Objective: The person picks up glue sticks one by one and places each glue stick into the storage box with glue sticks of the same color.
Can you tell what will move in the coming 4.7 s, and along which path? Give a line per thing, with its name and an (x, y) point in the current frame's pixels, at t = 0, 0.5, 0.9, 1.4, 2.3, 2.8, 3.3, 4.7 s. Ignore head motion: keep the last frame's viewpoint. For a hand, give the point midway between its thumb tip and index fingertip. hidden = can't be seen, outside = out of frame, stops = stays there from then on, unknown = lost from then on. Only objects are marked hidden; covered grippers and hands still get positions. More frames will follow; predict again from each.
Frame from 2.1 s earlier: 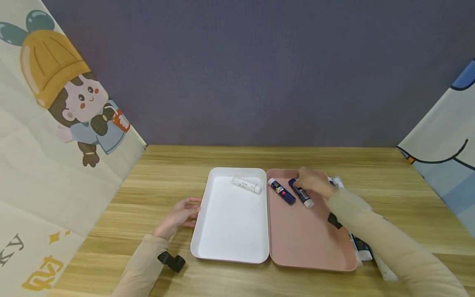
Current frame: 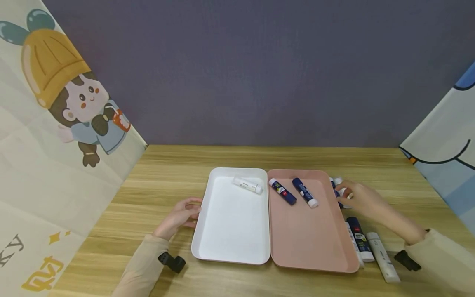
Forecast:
white glue stick: (383, 257) (383, 257) (383, 257) (383, 257) (383, 259) (385, 260) (385, 255) (366, 224)
right hand: (340, 196) (355, 210) (371, 220) (380, 235) (379, 242) (380, 242) (380, 238) (354, 201)

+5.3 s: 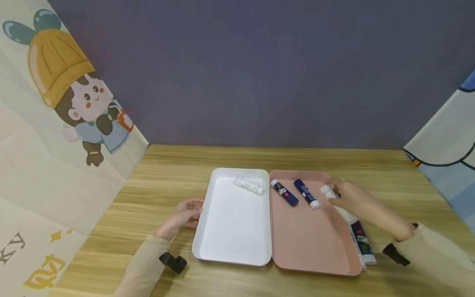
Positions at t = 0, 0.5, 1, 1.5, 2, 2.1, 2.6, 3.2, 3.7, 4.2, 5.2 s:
white glue stick: (339, 205) (320, 197) (301, 192) (282, 191) (265, 189) (261, 188) (240, 192) (240, 204) (248, 197) (249, 199) (244, 207)
right hand: (330, 193) (311, 186) (293, 180) (273, 181) (257, 182) (253, 182) (239, 192) (235, 202) (242, 198) stops

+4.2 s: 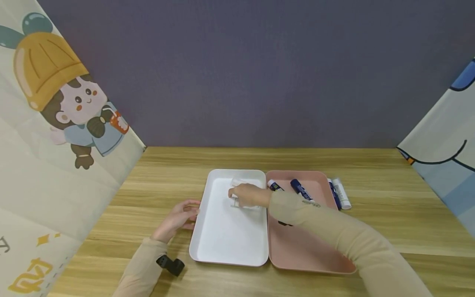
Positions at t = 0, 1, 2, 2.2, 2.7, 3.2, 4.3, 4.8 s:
white glue stick: (341, 193) (341, 193) (341, 193) (341, 193) (341, 193) (341, 193) (341, 193) (322, 232)
left hand: (201, 208) (194, 214) (190, 217) (190, 217) unknown
right hand: (237, 203) (235, 205) (264, 206) (272, 203) (295, 200) (315, 197) (337, 202) (340, 207)

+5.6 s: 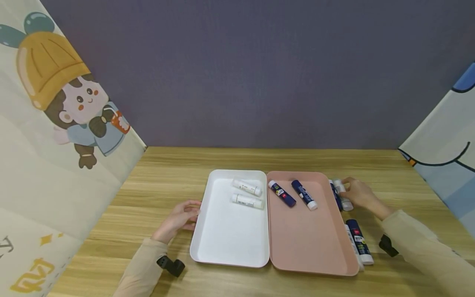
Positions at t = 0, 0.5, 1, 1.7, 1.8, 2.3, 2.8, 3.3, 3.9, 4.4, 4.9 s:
white glue stick: (343, 195) (344, 196) (344, 196) (344, 188) (342, 186) (330, 181) (312, 181) (292, 179) (273, 183) (262, 189) (250, 196)
right hand: (346, 190) (346, 190) (347, 189) (345, 181) (344, 180) (331, 175) (312, 174) (292, 173) (272, 178) (259, 184) (250, 194)

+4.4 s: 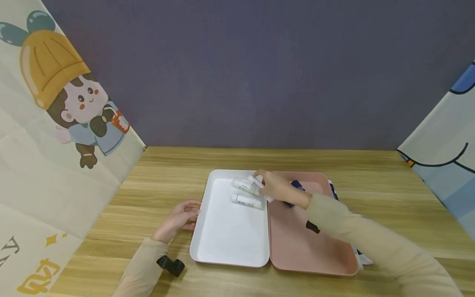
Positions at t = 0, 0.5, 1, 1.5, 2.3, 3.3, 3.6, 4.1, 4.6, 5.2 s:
white glue stick: (260, 187) (248, 195) (247, 203) (245, 208) (246, 209) (251, 206) stops
right hand: (257, 184) (248, 194) (246, 201) (244, 206) (245, 208) (249, 203) (254, 200) (272, 189) (289, 182) (312, 176)

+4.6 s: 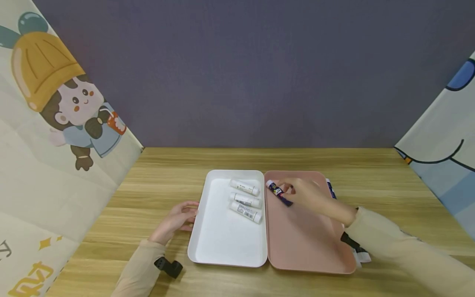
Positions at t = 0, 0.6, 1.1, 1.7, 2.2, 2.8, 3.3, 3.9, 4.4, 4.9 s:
right hand: (283, 190) (307, 185) (322, 183) (334, 182) (339, 185) (338, 189) (336, 191) (337, 193) (339, 192) (341, 190)

